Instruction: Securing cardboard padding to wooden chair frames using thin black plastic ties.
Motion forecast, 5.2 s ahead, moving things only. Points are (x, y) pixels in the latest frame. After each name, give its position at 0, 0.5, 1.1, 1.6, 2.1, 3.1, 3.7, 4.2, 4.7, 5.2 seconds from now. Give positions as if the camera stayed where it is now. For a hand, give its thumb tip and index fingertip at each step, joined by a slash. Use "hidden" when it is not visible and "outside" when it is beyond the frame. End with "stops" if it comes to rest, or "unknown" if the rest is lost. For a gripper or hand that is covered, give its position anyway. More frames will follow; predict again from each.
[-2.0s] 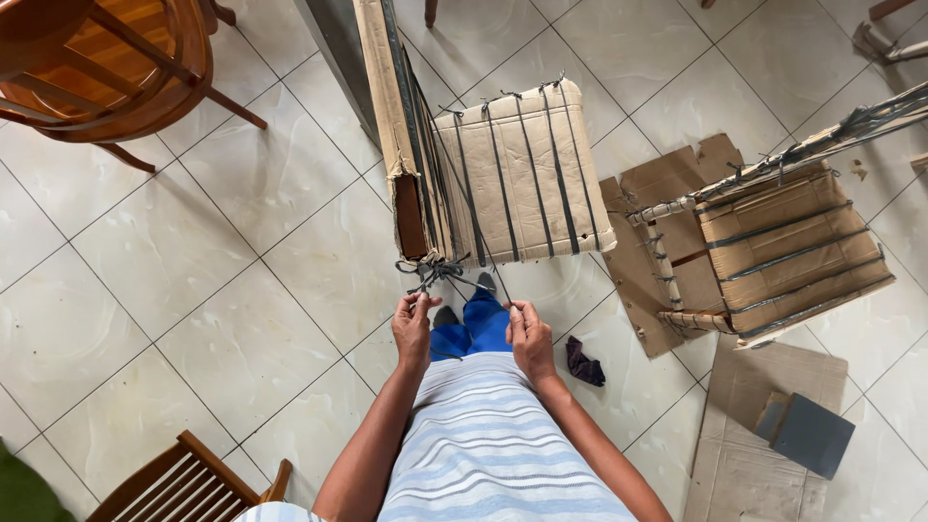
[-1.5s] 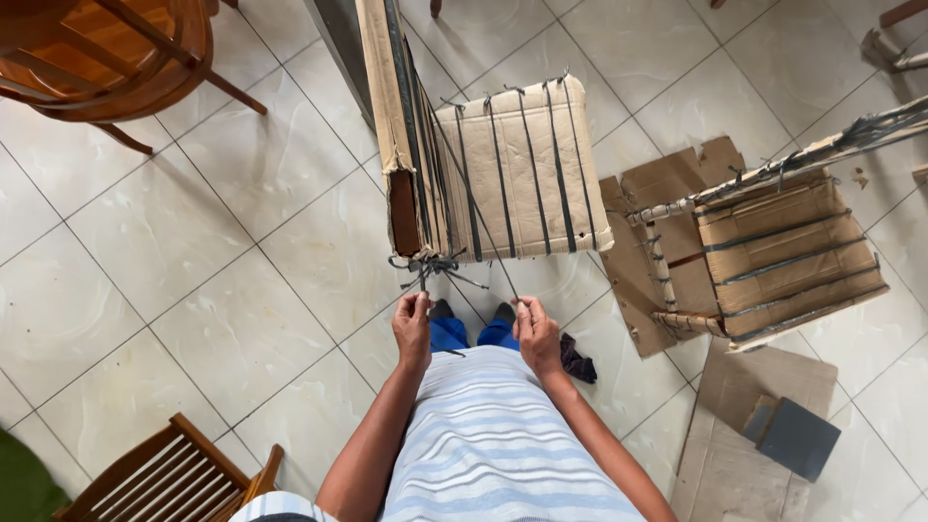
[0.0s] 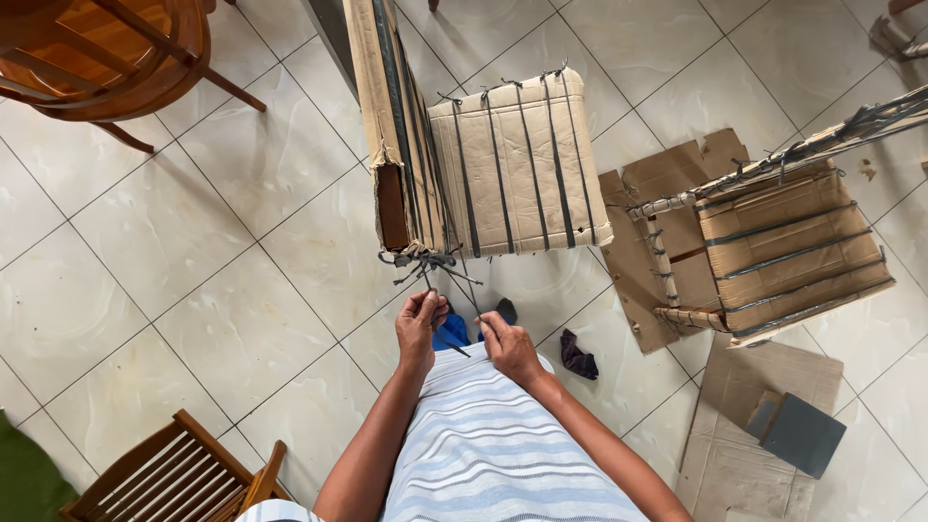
left hand: (433, 293)/(433, 293) (441, 291)/(442, 291) (445, 295)/(444, 295) (449, 296)/(450, 296) (452, 295)/(452, 296) (452, 295)/(451, 296) (456, 298)/(453, 294) (454, 308)/(454, 296) (443, 308)/(444, 300) (433, 272)/(439, 275)
right hand: (484, 326)/(476, 324) (463, 329)/(458, 326) (461, 331)/(457, 330) (463, 332)/(460, 333) (466, 336)/(461, 337) (461, 314)/(460, 312) (443, 284)/(446, 278) (443, 276)/(442, 272) (451, 286)/(449, 285) (445, 285)/(449, 287)

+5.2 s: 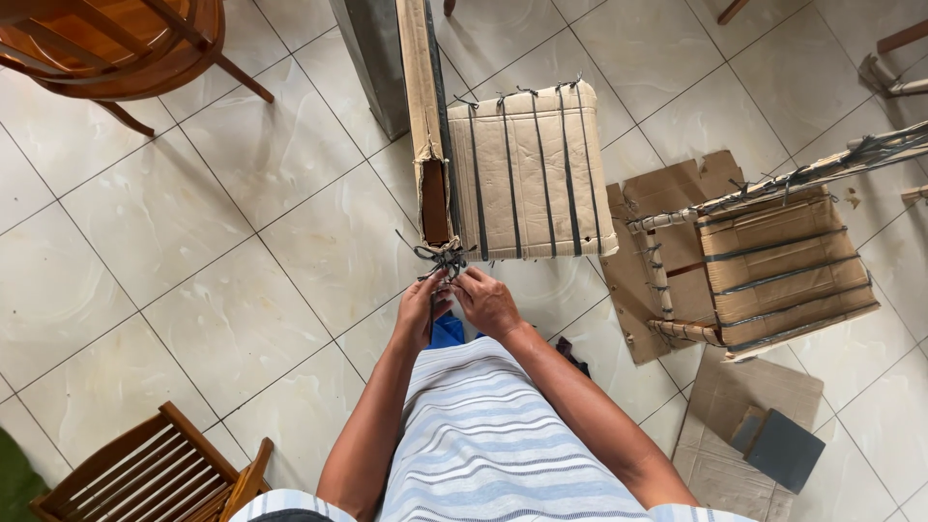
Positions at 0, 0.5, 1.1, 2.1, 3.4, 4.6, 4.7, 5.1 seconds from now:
thin black plastic tie: (448, 276) (450, 271) (445, 276) (445, 266) (448, 256) (456, 271) stops
left hand: (440, 272)/(446, 275) (445, 281)/(447, 278) (447, 298)/(439, 301) (415, 291)/(411, 298) (439, 268)/(433, 266) (463, 273)/(459, 274) (463, 274)/(459, 274) (458, 282)/(455, 272)
right hand: (453, 285)/(456, 287) (457, 280)/(453, 276) (458, 291)/(455, 290) (485, 255)/(485, 251) (464, 260)/(464, 253) (463, 286)/(460, 274) (456, 288)/(461, 275) (462, 275)/(465, 275)

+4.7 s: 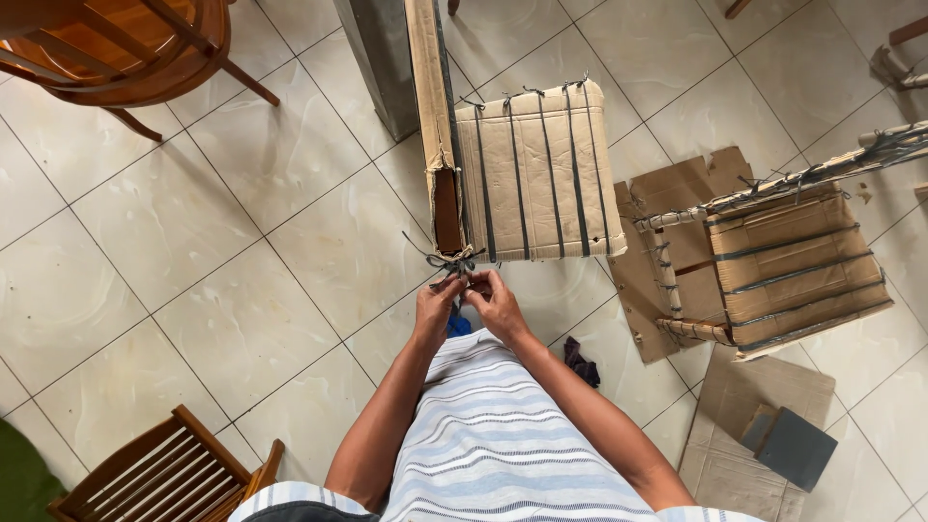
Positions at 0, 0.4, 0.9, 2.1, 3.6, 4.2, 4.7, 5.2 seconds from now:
thin black plastic tie: (464, 277) (464, 275) (459, 275) (456, 268) (453, 262) (455, 266) (464, 268) (472, 266)
left hand: (470, 280)/(466, 280) (465, 287)/(462, 277) (456, 289)/(458, 291) (461, 281)/(460, 272) (453, 271)/(446, 273) (451, 278)/(443, 275) (460, 276)/(440, 283) (459, 298)/(431, 288)
right hand: (463, 294)/(468, 280) (469, 281)/(472, 280) (469, 282)/(462, 278) (473, 278)/(471, 278) (469, 254)/(462, 260) (472, 265)/(467, 267) (492, 275)/(485, 270) (488, 237)/(483, 237)

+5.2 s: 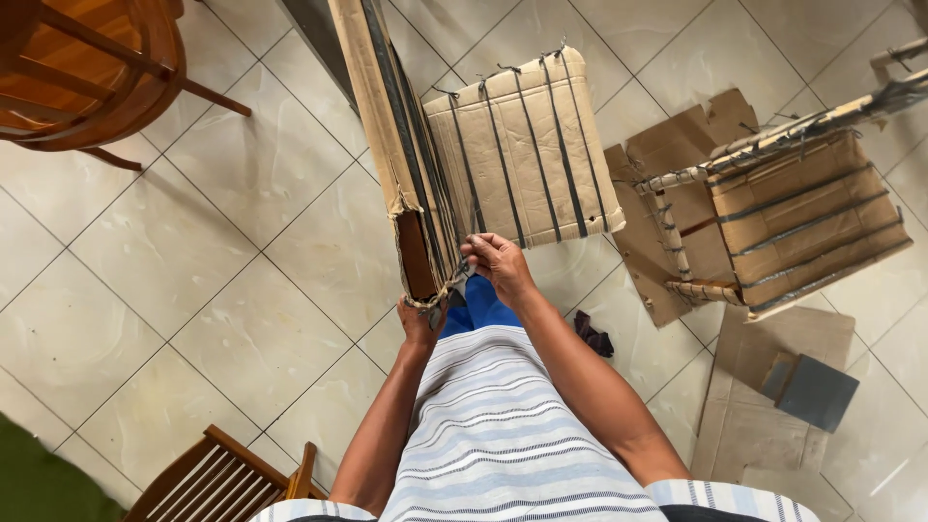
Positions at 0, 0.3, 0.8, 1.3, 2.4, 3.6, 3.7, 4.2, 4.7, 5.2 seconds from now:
thin black plastic tie: (463, 265) (462, 263) (455, 260) (456, 259) (459, 261) (440, 287) (440, 287) (440, 287) hidden hidden
left hand: (454, 297)/(425, 290) (460, 298)/(425, 287) (446, 309)/(439, 306) (455, 308)/(433, 305) (455, 288)/(441, 301) (443, 336)/(436, 335) (451, 329)/(445, 327) (509, 343)/(499, 340) (583, 347)/(573, 344) (652, 339)/(640, 336)
right hand: (474, 237)/(469, 236) (457, 236)/(459, 234) (456, 254)/(449, 247) (456, 246)/(458, 247) (451, 237)/(453, 246) (572, 395)/(568, 398) (577, 401)/(572, 403) (606, 416)/(599, 417) (625, 471)/(613, 471) (704, 469)/(684, 469)

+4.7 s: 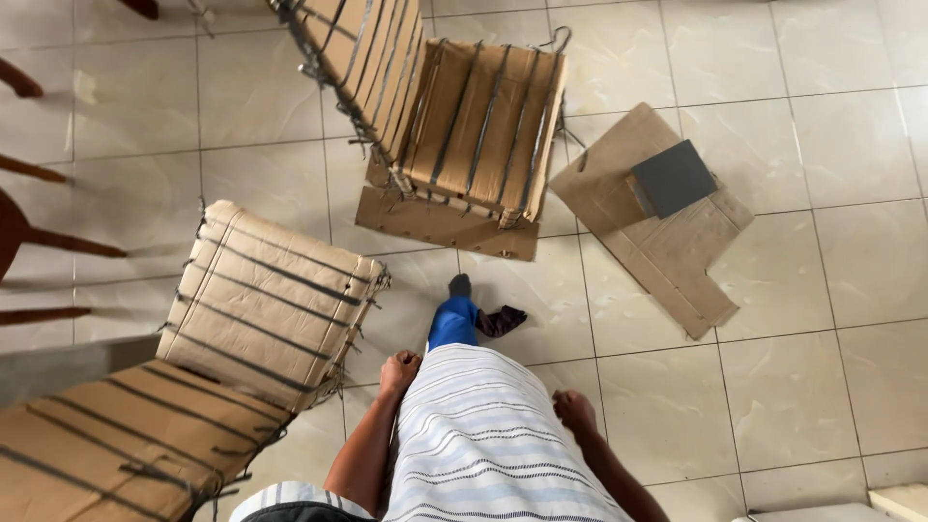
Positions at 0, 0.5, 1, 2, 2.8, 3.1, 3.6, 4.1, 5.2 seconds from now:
left hand: (418, 358)/(416, 360) (459, 290)/(454, 296) (477, 219)/(472, 226) (567, 160)/(561, 168) (569, 38)/(564, 49) (583, 86)/(581, 102) (599, 29)/(595, 45) (597, 20)/(594, 32) outside
right hand: (557, 393)/(553, 403) (599, 327)/(595, 339) (625, 256)/(624, 275) (686, 131)/(679, 137) (686, 62)/(681, 73) (688, 5)/(688, 18) outside outside outside

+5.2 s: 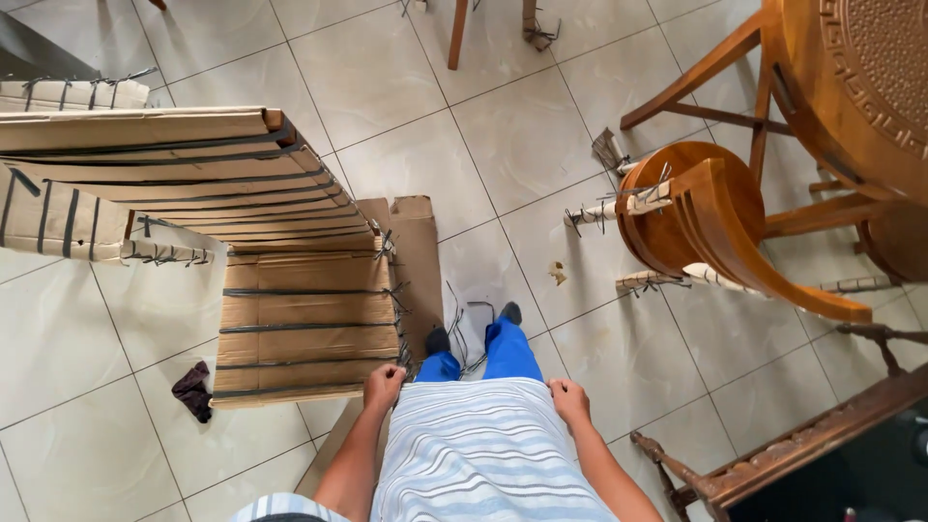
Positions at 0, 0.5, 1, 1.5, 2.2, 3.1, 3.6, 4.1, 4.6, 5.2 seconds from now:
wooden chair wrapped in brown cardboard: (304, 276) (304, 276) (304, 276) (304, 276) (304, 276) (320, 254) (309, 236) (280, 237) (268, 235) (255, 204)
left hand: (404, 369)/(403, 371) (433, 347)/(437, 349) (439, 285)/(446, 287) (415, 202)/(419, 205) (460, 227)/(462, 232) (391, 335)/(393, 359) (393, 345)/(395, 345) (379, 324)/(376, 326) (362, 328)/(359, 327) (411, 320)/(410, 324)
right hand: (548, 381)/(546, 387) (593, 309)/(591, 320) (578, 224)/(578, 235) (521, 128)/(523, 139) (446, 90)/(450, 94) (355, 184)/(349, 179) (317, 129)/(325, 127) (265, 108)/(253, 104) (260, 128)/(250, 118) (387, 210)/(382, 209)

